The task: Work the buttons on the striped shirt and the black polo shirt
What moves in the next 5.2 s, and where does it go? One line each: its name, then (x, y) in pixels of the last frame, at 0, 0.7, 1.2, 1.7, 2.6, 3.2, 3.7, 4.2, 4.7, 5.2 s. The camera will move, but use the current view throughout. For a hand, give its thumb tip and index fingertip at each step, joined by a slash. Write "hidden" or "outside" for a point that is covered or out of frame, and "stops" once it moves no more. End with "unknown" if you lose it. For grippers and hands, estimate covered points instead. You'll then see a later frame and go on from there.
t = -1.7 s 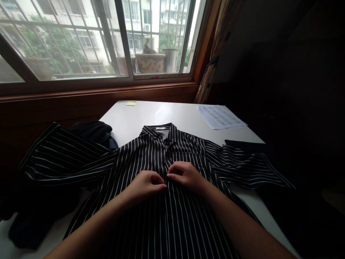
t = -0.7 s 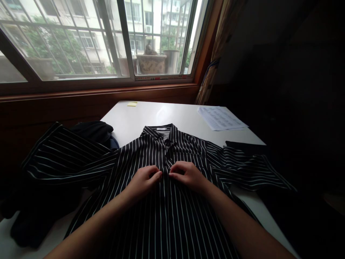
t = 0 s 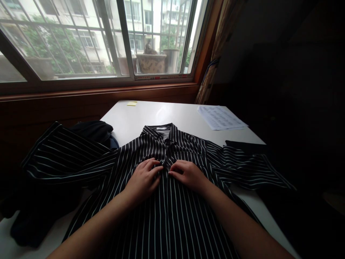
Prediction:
left hand: (159, 177)/(165, 168) (162, 178)/(165, 164) (155, 182)/(172, 182) (155, 181)/(171, 182) (159, 181)/(168, 184) (161, 180)/(169, 177) (163, 185)/(171, 184) (167, 182)/(169, 184) (165, 182)/(167, 182) (164, 181)/(171, 176)
right hand: (170, 173)/(171, 173) (170, 173)/(167, 160) (172, 170)/(168, 159) (172, 170)/(168, 160) (172, 170)/(168, 162) unknown

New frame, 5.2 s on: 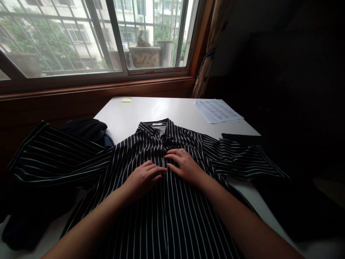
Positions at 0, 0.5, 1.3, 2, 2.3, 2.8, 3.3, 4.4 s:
black shirt with white stripes: (163, 181) (163, 181) (163, 181) (163, 182) (164, 181) (163, 181) (163, 181) (164, 188)
left hand: (161, 177)/(167, 171) (163, 177)/(168, 176) (160, 177)/(166, 176) (160, 179)/(165, 179) (160, 179)/(167, 178) (159, 179)/(168, 177) (158, 181)/(169, 177) (166, 207)/(167, 211)

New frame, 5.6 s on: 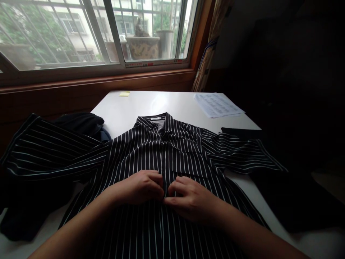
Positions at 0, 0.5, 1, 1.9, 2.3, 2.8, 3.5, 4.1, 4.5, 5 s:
black shirt with white stripes: (163, 182) (162, 184) (162, 189) stops
left hand: (162, 195)/(161, 202) (158, 193)/(158, 194) (162, 210)/(159, 214) (164, 209)/(163, 211) (163, 209)/(162, 211) (163, 207)/(161, 210) (163, 208)/(161, 210) (166, 207)/(164, 210) stops
right hand: (172, 205)/(165, 204) (176, 207)/(166, 205) (177, 209)/(168, 208) (175, 211)/(168, 211) (176, 212)/(166, 210) (177, 214)/(166, 210) (175, 212)/(166, 209) (174, 210)/(167, 208) (170, 207)/(170, 208) (169, 204)/(164, 201)

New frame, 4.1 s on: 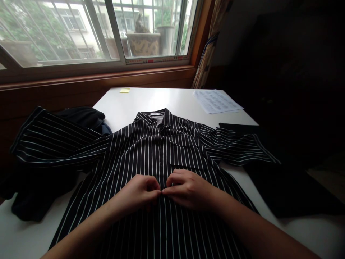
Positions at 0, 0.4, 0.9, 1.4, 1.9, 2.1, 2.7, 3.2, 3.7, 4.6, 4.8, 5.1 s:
black shirt with white stripes: (161, 179) (161, 179) (161, 179) (162, 180) (163, 180) (163, 180) (164, 181) (164, 180) (164, 180) (163, 177) (161, 174) (160, 169)
left hand: (162, 193)/(160, 196) (162, 193)/(161, 196) (161, 193)/(161, 197) (154, 186)/(160, 183) (158, 192)/(164, 190) (160, 197)/(164, 193) (161, 194)/(163, 193) (159, 190)/(161, 190) (158, 187)/(160, 187) (160, 169)/(160, 170) (159, 163)/(159, 163) (158, 154)/(158, 155)
right hand: (170, 196)/(163, 194) (166, 192)/(166, 194) (165, 190)/(161, 189) (171, 187)/(167, 188) (172, 187)/(167, 188) (173, 186)/(168, 187) (171, 194)/(168, 194) (171, 190)/(168, 191) (173, 188)/(169, 188) (170, 170)/(168, 170) (170, 163)/(166, 163) (170, 155)/(162, 150)

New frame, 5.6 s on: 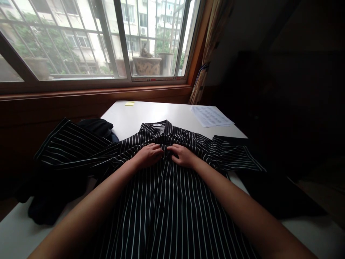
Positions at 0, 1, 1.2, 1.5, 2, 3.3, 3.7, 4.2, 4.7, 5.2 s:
left hand: (160, 155)/(164, 155) (162, 181)/(163, 181) (162, 180)/(163, 182) (163, 179)/(163, 180) (166, 179)/(166, 179) stops
right hand: (172, 156)/(166, 150) (169, 177)/(169, 177) (170, 179)/(168, 178) (170, 181)/(169, 181) (169, 182)/(169, 180) (171, 180)/(170, 180) (171, 179)/(170, 179) (171, 180)/(171, 181) (170, 179)/(171, 181) (171, 178)/(166, 169)

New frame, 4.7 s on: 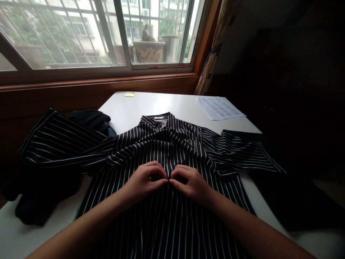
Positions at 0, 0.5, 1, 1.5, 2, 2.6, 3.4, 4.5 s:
right hand: (171, 181)/(173, 183) (173, 179)/(166, 168) (170, 180)/(169, 180) (170, 182)/(170, 182) (170, 184)/(172, 184) (171, 182)/(173, 184) (171, 182)/(168, 176) (171, 184)/(169, 183)

